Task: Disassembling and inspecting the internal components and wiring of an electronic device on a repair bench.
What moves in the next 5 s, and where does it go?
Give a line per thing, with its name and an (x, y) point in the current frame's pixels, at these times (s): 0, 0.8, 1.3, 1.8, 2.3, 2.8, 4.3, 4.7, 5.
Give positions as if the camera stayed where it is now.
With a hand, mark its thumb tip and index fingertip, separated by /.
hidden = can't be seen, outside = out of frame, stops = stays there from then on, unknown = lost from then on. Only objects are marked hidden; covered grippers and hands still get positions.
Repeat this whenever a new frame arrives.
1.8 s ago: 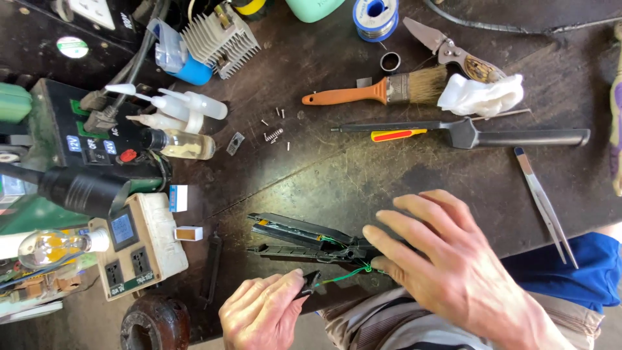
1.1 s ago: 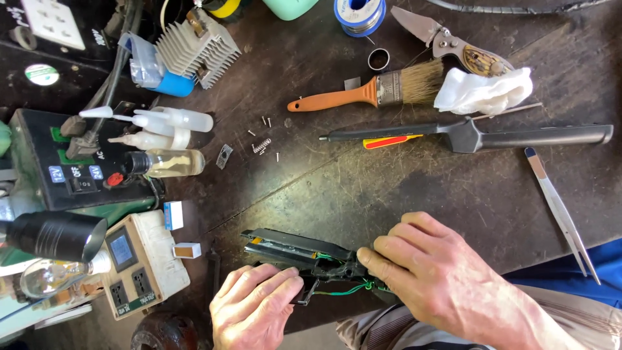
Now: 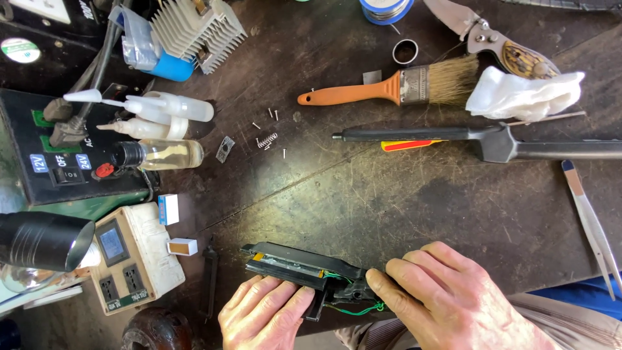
opened black hair straightener: (344, 283) (341, 284) (342, 283) (340, 285) (338, 284) (336, 286) (338, 300) (336, 300) (331, 301)
left hand: (308, 292)/(310, 288) (303, 294)/(305, 290) (302, 290)/(306, 291) (299, 294)/(303, 293) (299, 291)/(303, 287) (292, 290)/(299, 283) (280, 325)/(277, 319) (275, 343)/(277, 311) outside/(273, 312)
right hand: (393, 290)/(372, 273) (386, 282)/(367, 277) (387, 284)/(368, 275) (380, 281)/(369, 279) (382, 282)/(369, 281) (380, 282)/(365, 285) (349, 310)/(362, 289) stops

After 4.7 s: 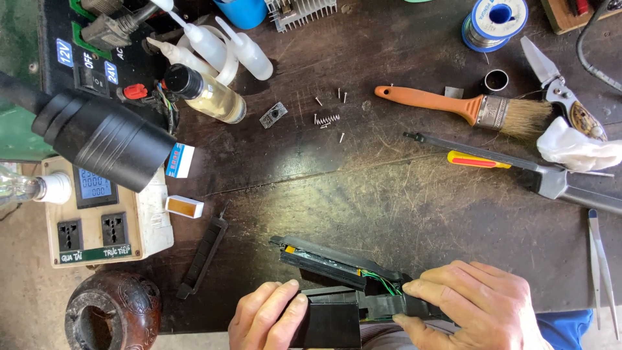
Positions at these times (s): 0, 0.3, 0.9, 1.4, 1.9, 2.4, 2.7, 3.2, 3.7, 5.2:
opened black hair straightener: (377, 296) (376, 295) (375, 296) (375, 297) (384, 294) (384, 291) (385, 287) (391, 287) (395, 286) (393, 280)
left hand: (304, 330)/(302, 297) (320, 343)/(301, 297) (328, 341)/(303, 295) (354, 343)/(322, 284) (360, 339)/(323, 288) (358, 329)/(333, 289) (337, 335)/(342, 308) (349, 315)/(365, 307) (337, 346)/(357, 285) (354, 292)/(354, 275)
right hand: (391, 304)/(412, 290) (393, 305)/(411, 290) (390, 308)/(408, 296) (390, 311)/(406, 294) outside (364, 325)/(382, 336) (372, 329)/(397, 332) (378, 348)/(412, 330) (372, 339)/(405, 347) (412, 286)/(420, 297)

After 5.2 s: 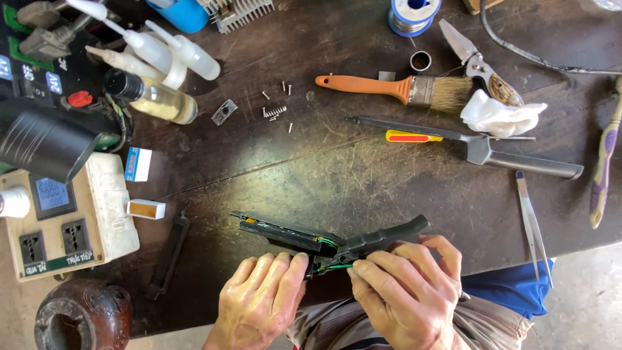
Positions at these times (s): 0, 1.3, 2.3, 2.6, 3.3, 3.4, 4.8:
metal tweezers: (532, 227) (532, 227) hidden hidden (540, 190) (542, 213) (384, 269)
left hand: (302, 270)/(302, 255) (281, 283)/(317, 271) (302, 274)/(296, 262) (299, 273)/(293, 259) (290, 287)/(292, 272) (282, 281)/(288, 272) (269, 267)/(284, 269)
right hand: (350, 257)/(358, 267) (354, 255)/(351, 259) (517, 174)/(533, 152) (533, 187)/(564, 182) (546, 217)/(566, 194) (528, 224)/(563, 180) (349, 268)/(352, 270)

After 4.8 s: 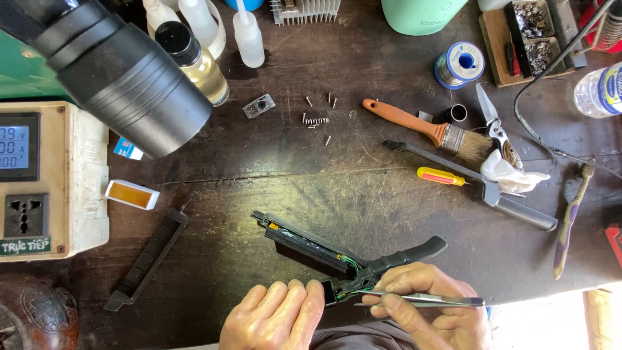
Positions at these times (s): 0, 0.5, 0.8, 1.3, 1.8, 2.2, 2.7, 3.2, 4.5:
metal tweezers: (423, 300) (433, 299) (431, 301) (428, 302) (433, 301) (433, 295) (438, 303) (443, 301) (437, 297)
left hand: (299, 286)/(309, 289) (299, 283)/(310, 290) (299, 282)/(310, 289) (305, 283)/(310, 289) (299, 282)/(311, 288) (303, 282)/(311, 290) (307, 284)/(314, 286) (296, 300)/(361, 289) (342, 286)/(360, 286)
right hand: (384, 295)/(383, 297) (407, 293)/(408, 293) (392, 300)/(413, 301) (388, 297)/(407, 299) (390, 299)/(412, 301) (396, 297)/(414, 299) (400, 300)/(420, 306) (395, 293)/(412, 304) (396, 291)/(421, 300)

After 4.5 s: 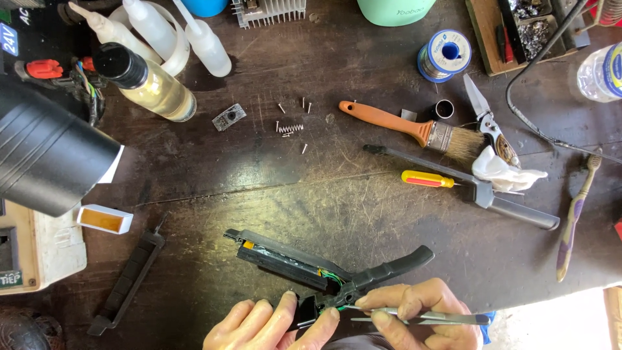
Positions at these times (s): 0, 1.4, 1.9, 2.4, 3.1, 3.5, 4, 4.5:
metal tweezers: (420, 317) (422, 317) (423, 317) (423, 315) (424, 317) (409, 326) (469, 318) (426, 328)
left hand: (320, 306)/(339, 306) (322, 305)/(338, 310) (319, 309)/(338, 310) (292, 314)/(337, 309) (301, 307)/(339, 310) (307, 308)/(341, 312) (267, 322)/(339, 312) (272, 317)/(339, 312)
right hand: (379, 308)/(405, 319) (378, 311)/(402, 321) (379, 312)/(405, 320) (381, 310)/(406, 320) (381, 305)/(406, 323) (366, 309)/(368, 319) (383, 337)/(416, 321) (361, 326)/(378, 323)

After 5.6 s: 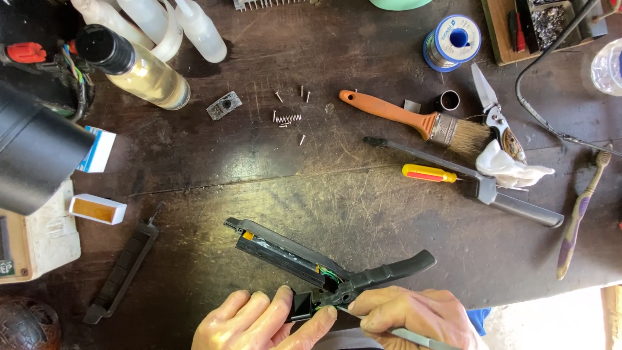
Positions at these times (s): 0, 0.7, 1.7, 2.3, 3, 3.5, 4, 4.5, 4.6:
opened black hair straightener: (344, 288) (345, 287) (344, 291) (344, 297) (338, 292) (336, 294) (334, 298) (354, 298) (353, 298)
metal tweezers: (406, 333) (417, 317) (430, 329) (465, 325) (355, 338) (352, 342) outside (525, 289) (500, 283)
left hand: (319, 302)/(334, 306) (311, 303)/(334, 306) (273, 296)/(285, 308) (277, 311)/(287, 306) (278, 300)/(282, 307) (272, 308)/(281, 308) (267, 316)/(280, 312) (306, 329)/(293, 309) (312, 328)/(297, 306)
right hand: (367, 329)/(369, 328) (359, 300)/(369, 311) (392, 317)/(389, 321) outside outside outside outside (522, 264)/(530, 229) (494, 258)/(512, 224)

